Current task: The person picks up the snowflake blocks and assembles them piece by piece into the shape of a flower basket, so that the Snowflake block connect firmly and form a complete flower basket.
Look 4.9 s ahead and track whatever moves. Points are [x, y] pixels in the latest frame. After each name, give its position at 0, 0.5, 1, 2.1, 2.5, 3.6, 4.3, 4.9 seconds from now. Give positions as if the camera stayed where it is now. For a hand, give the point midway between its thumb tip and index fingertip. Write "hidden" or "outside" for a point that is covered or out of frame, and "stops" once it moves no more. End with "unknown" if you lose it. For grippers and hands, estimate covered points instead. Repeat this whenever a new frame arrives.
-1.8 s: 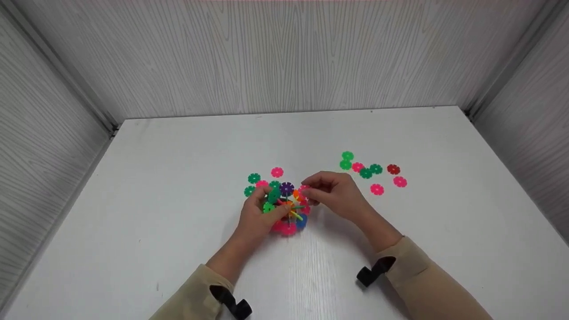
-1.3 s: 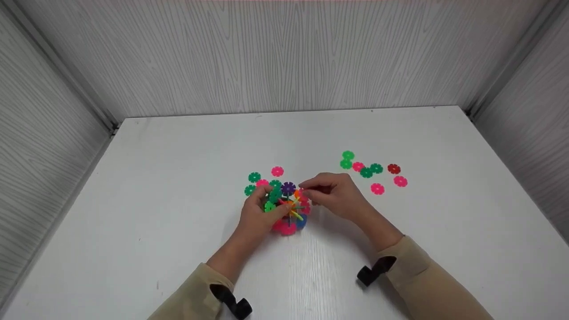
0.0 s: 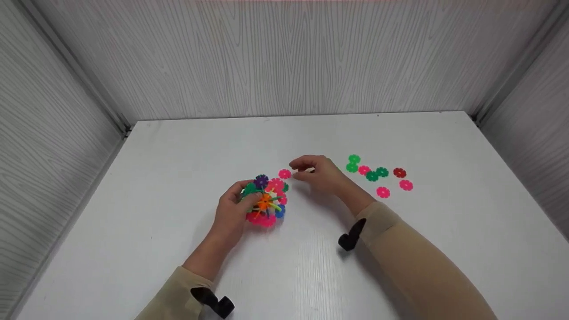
multicolored snowflake block basket: [265, 202] [253, 198] [272, 193] [292, 198] [292, 198] [288, 196] [247, 171] hidden
pink snowflake block: [276, 185] [263, 179] [281, 174] [297, 180] [297, 180] [295, 178] [248, 152] hidden
pink snowflake block: [284, 174] [284, 176] [305, 182] [310, 188] [312, 186] [307, 185] [261, 155] hidden
left hand: [257, 184] [244, 179] [263, 176] [285, 187] [286, 185] [283, 181] [239, 157] unknown
right hand: [289, 167] [281, 170] [297, 179] [305, 184] [309, 179] [305, 178] [281, 181] unknown

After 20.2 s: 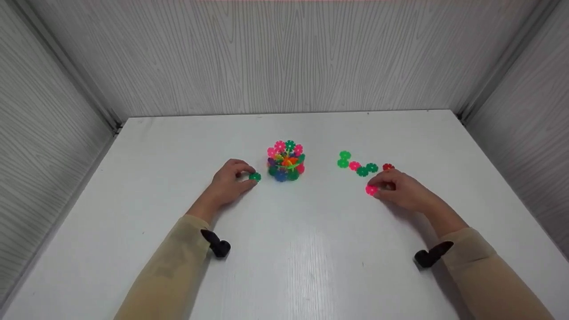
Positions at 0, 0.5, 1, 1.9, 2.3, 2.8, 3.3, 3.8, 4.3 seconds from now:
dark green snowflake block: [254, 177] [252, 186] [263, 189] [297, 194] [303, 198] [304, 201] [304, 202] [293, 195] [292, 195]
pink snowflake block: [372, 189] [358, 188] [358, 191] [321, 193] [315, 197] [315, 198] [313, 199] [304, 196] [303, 195]
left hand: [253, 173] [250, 180] [261, 184] [295, 188] [301, 193] [301, 195] [300, 194] [292, 188] [291, 188]
right hand: [369, 186] [365, 183] [356, 187] [319, 188] [314, 192] [313, 192] [316, 190] [384, 166] [384, 174]

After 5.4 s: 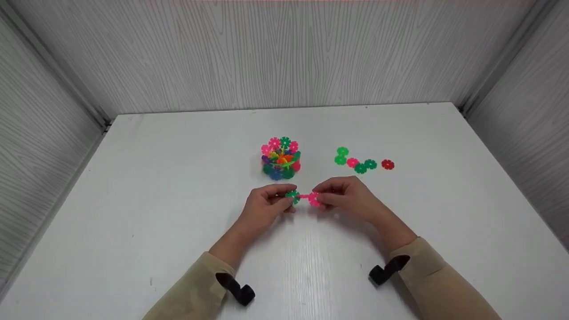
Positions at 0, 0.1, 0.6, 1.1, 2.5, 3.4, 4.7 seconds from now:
pink snowflake block: [315, 199] [314, 200] [316, 204] [311, 194] [309, 189] [307, 188] [304, 189]
dark red snowflake block: [388, 164] [388, 164] [388, 164] [388, 164] hidden [319, 187] [316, 189]
right hand: [311, 191] [311, 192] [310, 194] [340, 169] [357, 166] [313, 183] [311, 185]

